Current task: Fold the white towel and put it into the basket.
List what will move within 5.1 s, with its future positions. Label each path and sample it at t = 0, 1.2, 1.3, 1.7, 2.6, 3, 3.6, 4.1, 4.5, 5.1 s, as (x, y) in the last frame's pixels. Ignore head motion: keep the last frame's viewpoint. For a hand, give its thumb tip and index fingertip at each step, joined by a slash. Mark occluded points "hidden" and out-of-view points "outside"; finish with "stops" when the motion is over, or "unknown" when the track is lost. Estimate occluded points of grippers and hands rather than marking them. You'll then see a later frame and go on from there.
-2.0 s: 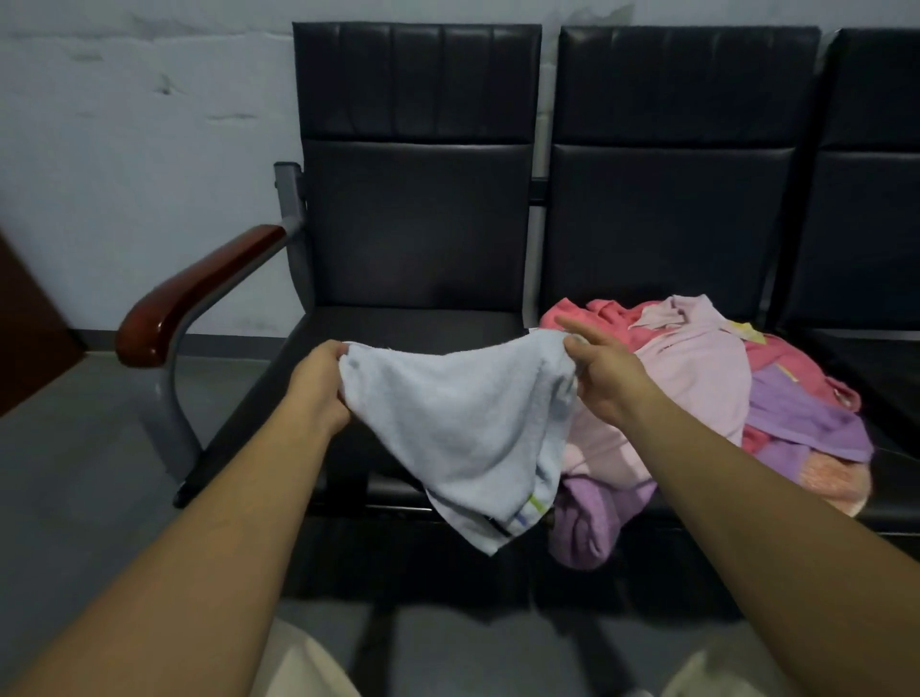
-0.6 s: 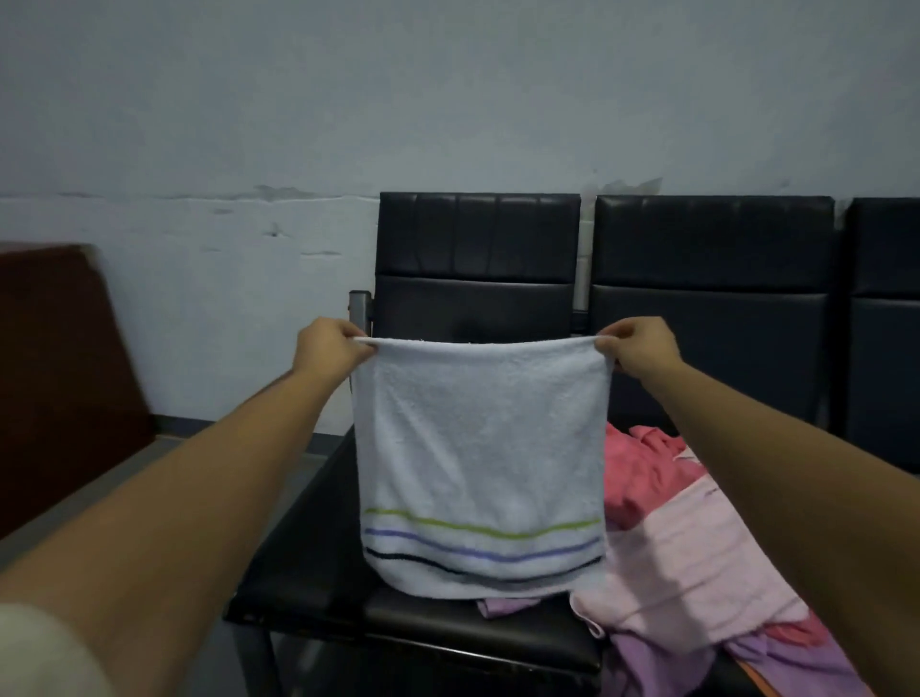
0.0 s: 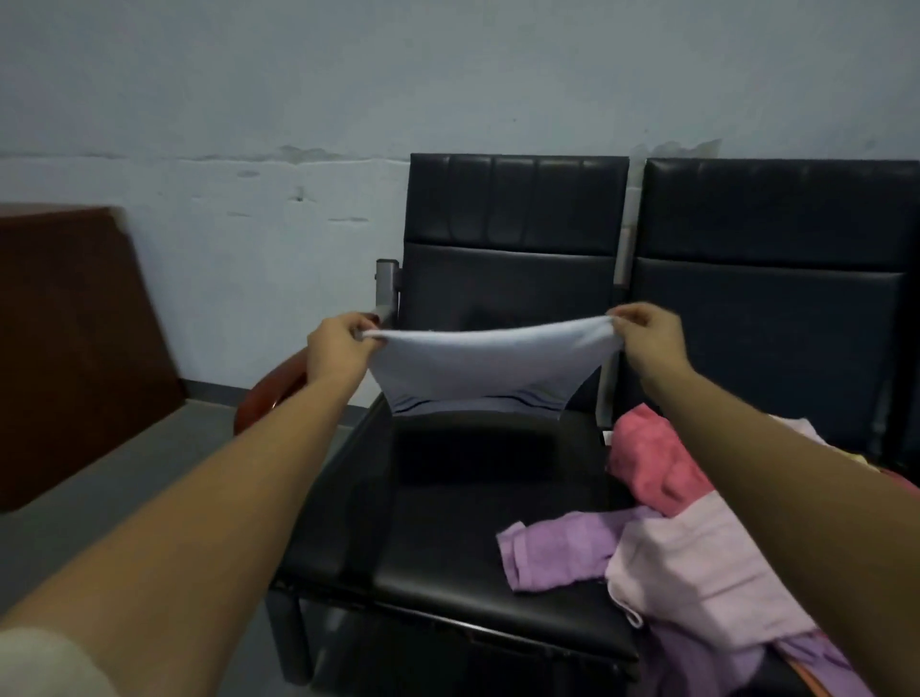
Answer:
white striped towel: (486, 366) (469, 519) (466, 507) (466, 490) (467, 487) (480, 492) (476, 495) (472, 489) (477, 494) (425, 478)
left hand: (379, 335)/(379, 333) (357, 471)/(361, 476) (357, 459)/(360, 461) (379, 443)/(361, 439) (416, 450)/(411, 445) (435, 478)/(432, 481) (436, 488)/(428, 488) (454, 436)/(458, 444) (441, 473)/(432, 481) (427, 453)/(421, 442)
right hand: (613, 324)/(606, 315) (583, 460)/(579, 464) (573, 447)/(568, 450) (549, 439)/(554, 435) (463, 493)/(466, 488) (474, 483)/(484, 464) (480, 500)/(467, 473) (479, 432)/(469, 459) (500, 480)/(500, 480) (448, 447)/(444, 459)

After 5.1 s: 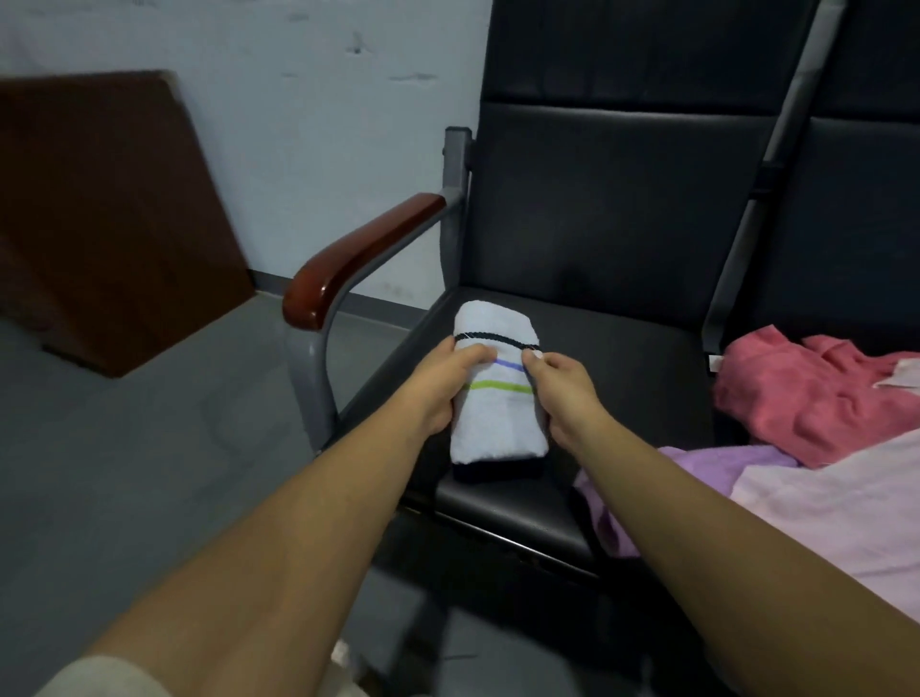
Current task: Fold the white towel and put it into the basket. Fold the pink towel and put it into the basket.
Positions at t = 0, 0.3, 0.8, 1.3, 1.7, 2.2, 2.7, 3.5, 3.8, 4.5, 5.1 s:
white striped towel: (497, 385) (312, 392) outside outside outside outside outside hidden hidden hidden hidden
light pink towel: (848, 510) (848, 510) hidden hidden hidden hidden hidden outside outside (766, 479) (713, 491)
left hand: (497, 357)/(489, 344) (337, 352)/(339, 331) (19, 616)/(37, 584) outside outside outside (91, 544)/(86, 516) (681, 512)/(663, 464) (663, 499)/(651, 461) (691, 431)/(717, 414) (653, 474)/(632, 431)
right hand: (522, 353)/(516, 367) (370, 328)/(374, 346) (73, 573)/(96, 572) outside outside outside (151, 505)/(193, 464) (778, 507)/(777, 495) (848, 501)/(832, 487) (771, 517)/(766, 499) (796, 504)/(804, 513)

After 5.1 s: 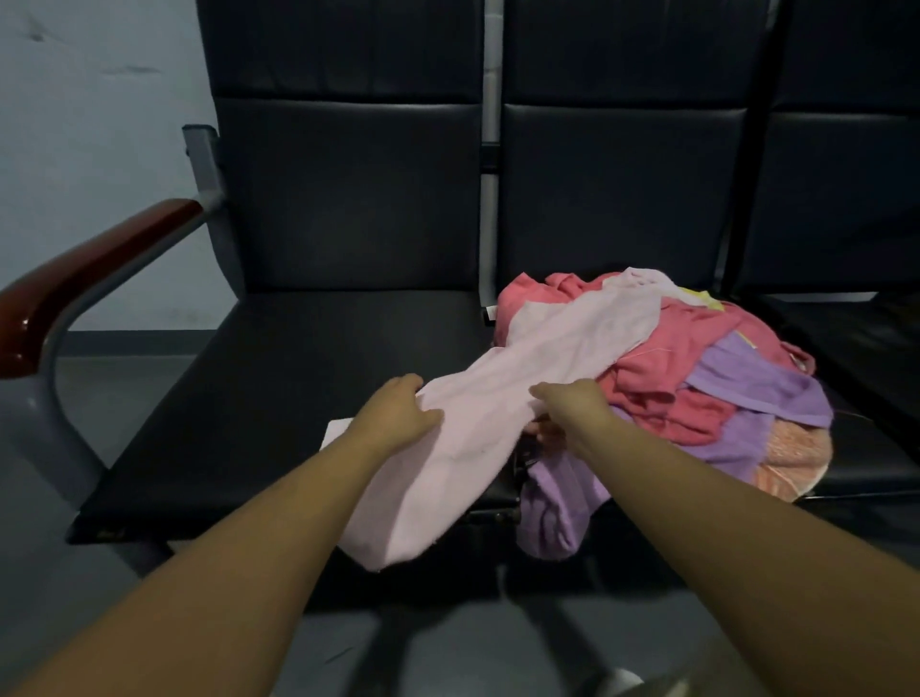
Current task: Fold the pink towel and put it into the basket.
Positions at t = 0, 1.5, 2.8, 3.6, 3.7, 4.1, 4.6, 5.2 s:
light pink towel: (482, 410) (414, 453) (406, 453) (365, 349) (360, 355) (374, 331) (380, 382) (358, 347)
left hand: (436, 412)/(418, 383) (389, 371)/(397, 373) (289, 371)/(290, 372) (213, 166)/(194, 161) (216, 186)/(199, 161) (124, 85)/(152, 141) (128, 210)/(169, 208) (198, 119)/(196, 163)
right hand: (535, 398)/(540, 403) (450, 356)/(452, 345) (480, 354)/(471, 328) (535, 177)/(532, 150) (547, 173)/(544, 149) (595, 105)/(576, 112) (533, 211)/(526, 169) (526, 150)/(525, 152)

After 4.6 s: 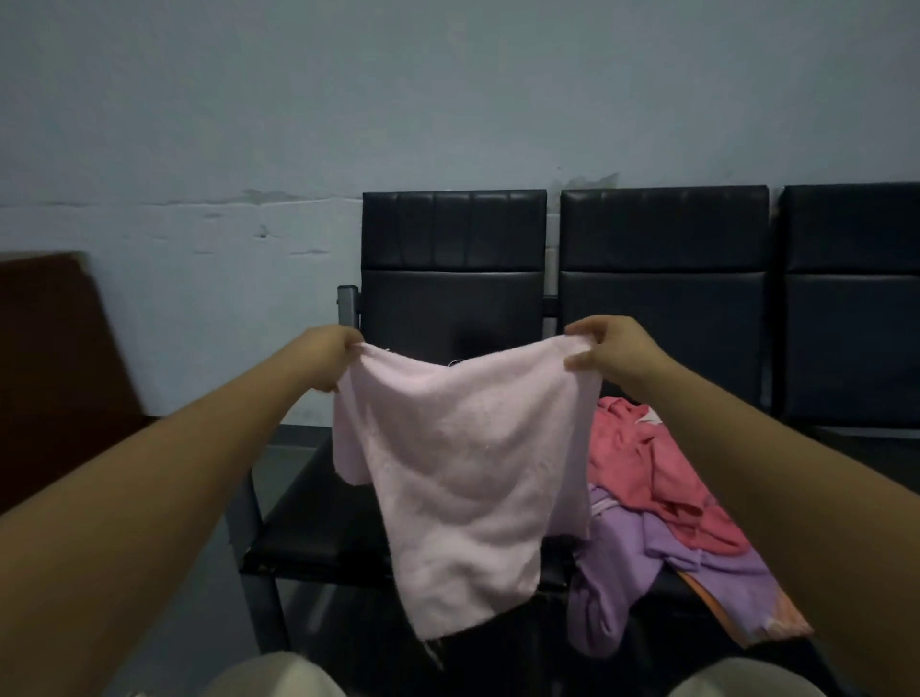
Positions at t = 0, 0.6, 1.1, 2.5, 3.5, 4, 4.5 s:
light pink towel: (467, 467) (454, 444) (458, 372) (443, 486) (429, 484) (419, 484) (432, 484)
left hand: (347, 360)/(363, 358) (389, 317)/(375, 332) (363, 267)/(365, 271) (340, 444)/(344, 446) (354, 457)/(342, 457) (397, 435)/(390, 434) (382, 484)/(372, 495)
right hand: (568, 365)/(564, 339) (565, 328)/(565, 327) (545, 283)/(545, 281) (527, 442)/(536, 446) (417, 494)/(432, 469) (432, 443)/(425, 464) (434, 474)/(433, 451)

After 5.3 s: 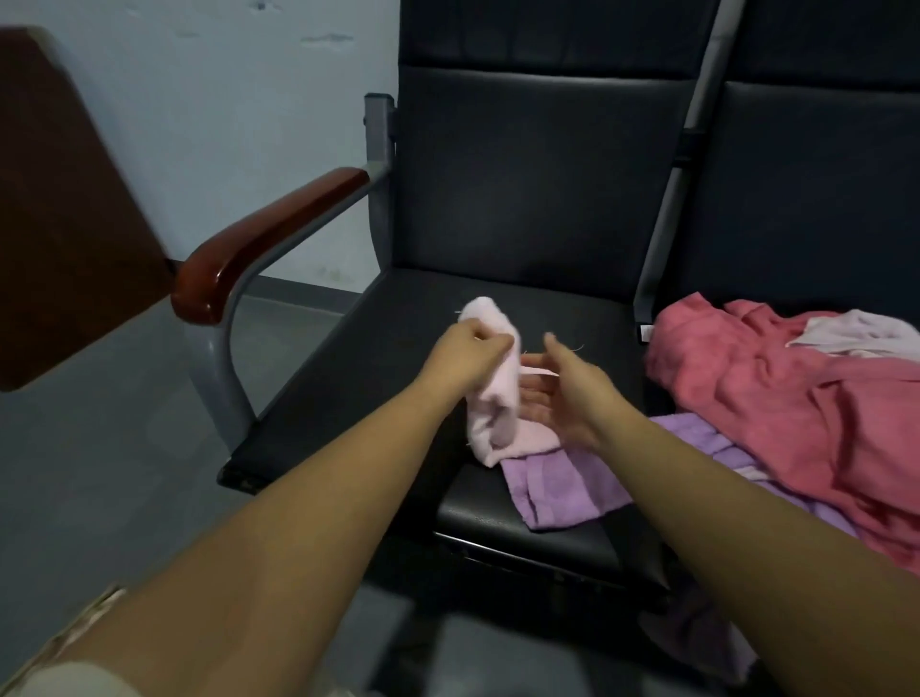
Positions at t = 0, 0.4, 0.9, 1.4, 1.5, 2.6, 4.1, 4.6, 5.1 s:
light pink towel: (500, 391) (524, 397) (495, 348) (187, 389) (110, 450) outside hidden hidden hidden
coral pink towel: (798, 410) (798, 410) (798, 410) hidden hidden hidden (872, 421) (815, 462) (668, 519)
left hand: (500, 333)/(497, 345) (485, 388)/(484, 395) (482, 319)/(477, 313) (132, 370)/(137, 344) (52, 439)/(57, 411) outside (591, 472)/(608, 434) (672, 389)/(686, 409) (584, 444)/(608, 444)
right hand: (538, 338)/(515, 364) (554, 390)/(559, 397) (520, 331)/(518, 346) (202, 362)/(217, 367) (125, 417)/(147, 418) (142, 660)/(149, 665) (788, 445)/(780, 424) (686, 443)/(679, 449) (653, 425)/(658, 422)

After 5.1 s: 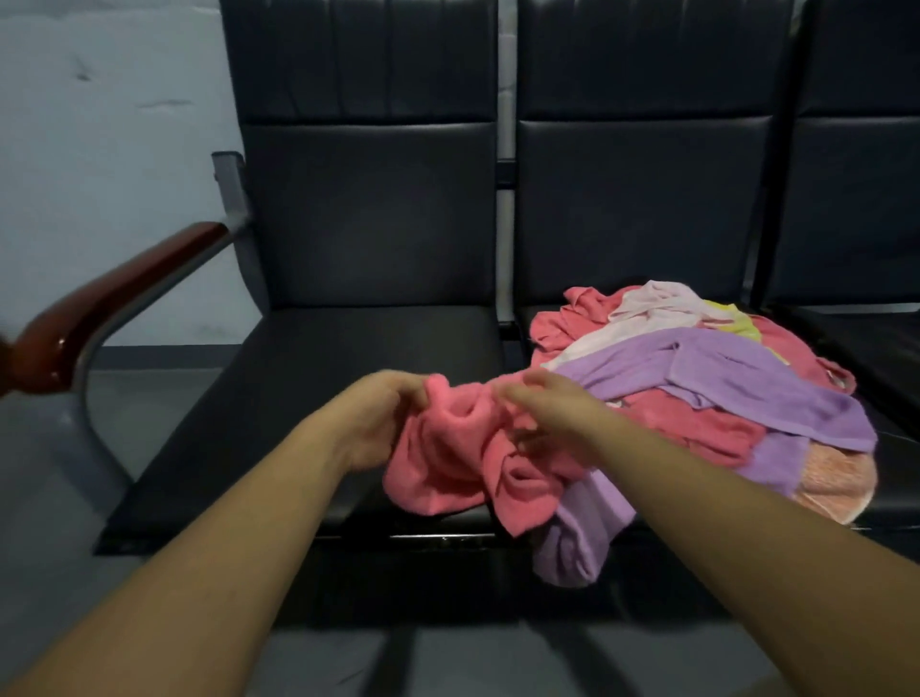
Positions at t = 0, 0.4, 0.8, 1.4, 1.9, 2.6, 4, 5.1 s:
coral pink towel: (474, 448) (466, 456) (444, 445) (415, 412) (426, 420) (432, 449) (383, 286) (371, 279)
left hand: (428, 416)/(441, 410) (432, 397)/(446, 452) (390, 388)/(388, 361) (341, 357)/(339, 348) (281, 366)/(278, 328) (331, 394)/(289, 348) (173, 155)/(208, 158) (136, 96)/(122, 72)
right hand: (491, 393)/(500, 391) (502, 364)/(503, 365) (473, 414)/(480, 397) (471, 347)/(469, 353) (455, 350)/(452, 355) (479, 355)/(476, 359) (556, 103)/(536, 90) (541, 120)/(549, 123)

